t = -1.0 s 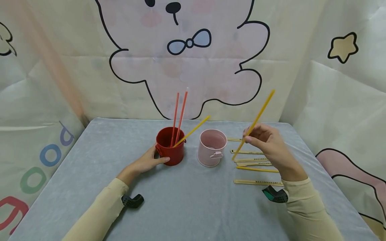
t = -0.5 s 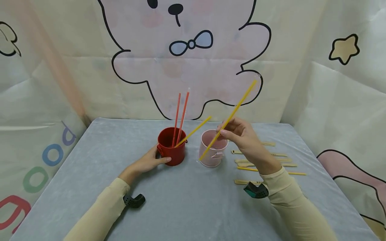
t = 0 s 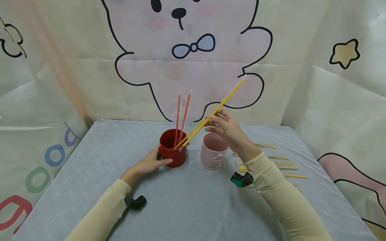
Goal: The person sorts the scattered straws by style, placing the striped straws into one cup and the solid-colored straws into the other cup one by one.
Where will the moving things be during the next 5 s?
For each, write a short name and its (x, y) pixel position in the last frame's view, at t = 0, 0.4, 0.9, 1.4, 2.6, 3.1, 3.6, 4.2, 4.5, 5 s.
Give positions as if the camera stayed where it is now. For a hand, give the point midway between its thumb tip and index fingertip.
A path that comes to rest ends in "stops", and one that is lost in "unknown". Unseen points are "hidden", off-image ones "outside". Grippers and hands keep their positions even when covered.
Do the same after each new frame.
yellow straw: (212, 115) (208, 108) (200, 111) (193, 123) stops
yellow straw: (283, 175) (283, 175) (283, 175) (283, 175) (283, 175) (283, 175) (283, 175) (283, 175) (275, 175) (274, 177)
right hand: (212, 115) (207, 109) (197, 115) (195, 119) (226, 127) (243, 140) (256, 155) (266, 173) (266, 176) (268, 176)

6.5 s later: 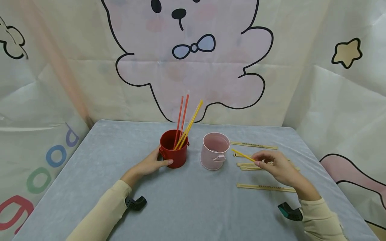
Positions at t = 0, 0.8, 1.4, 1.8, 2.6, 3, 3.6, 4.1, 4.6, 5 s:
yellow straw: (256, 162) (241, 148) (229, 135) (221, 121) (204, 109) (198, 114) (195, 123) (192, 128) stops
right hand: (256, 162) (241, 147) (230, 134) (224, 119) (207, 107) (201, 111) (195, 123) (189, 132) (192, 133) (197, 131)

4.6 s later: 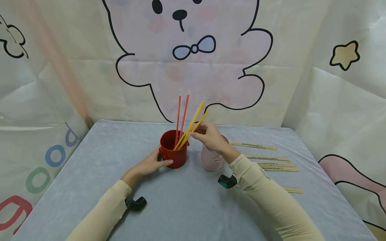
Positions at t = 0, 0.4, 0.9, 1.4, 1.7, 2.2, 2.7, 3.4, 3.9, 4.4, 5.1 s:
right hand: (193, 133) (198, 132) (204, 129) (215, 129) (225, 132) (245, 136) (255, 137) (257, 140) (255, 139) (253, 142) (254, 146)

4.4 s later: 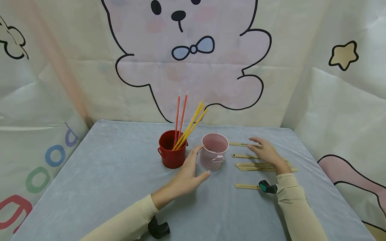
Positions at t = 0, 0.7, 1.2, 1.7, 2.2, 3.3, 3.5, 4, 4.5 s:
paper-wrapped tan straw: (251, 145) (252, 146) (249, 152) (254, 147) (257, 127) (253, 123) (235, 129) (215, 138) (204, 147)
left hand: (210, 159) (209, 150) (210, 153) stops
right hand: (252, 142) (253, 146) (254, 152) (259, 148) (258, 132) (246, 131) (233, 136) (219, 145) (235, 138)

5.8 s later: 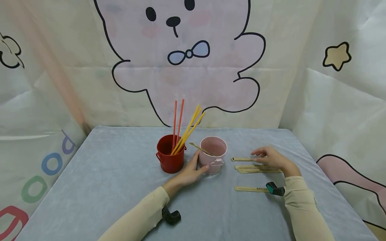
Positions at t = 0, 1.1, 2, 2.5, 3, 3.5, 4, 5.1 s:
paper-wrapped tan straw: (257, 159) (257, 152) (249, 131) (249, 128) (214, 146) (203, 150) stops
right hand: (256, 158) (262, 154) (253, 135) (244, 135) (219, 149) (222, 147) (249, 145) (262, 168)

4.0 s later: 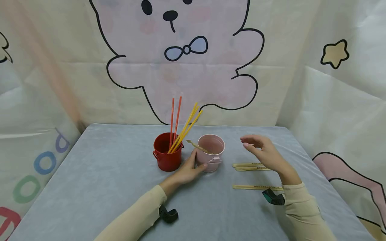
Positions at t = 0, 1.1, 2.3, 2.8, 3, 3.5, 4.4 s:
paper-wrapped tan straw: (258, 165) (257, 166) (255, 151) (253, 138) (249, 131) (249, 124) (227, 129)
right hand: (246, 143) (260, 166) (260, 152) (257, 138) (253, 132) (250, 125) (230, 131)

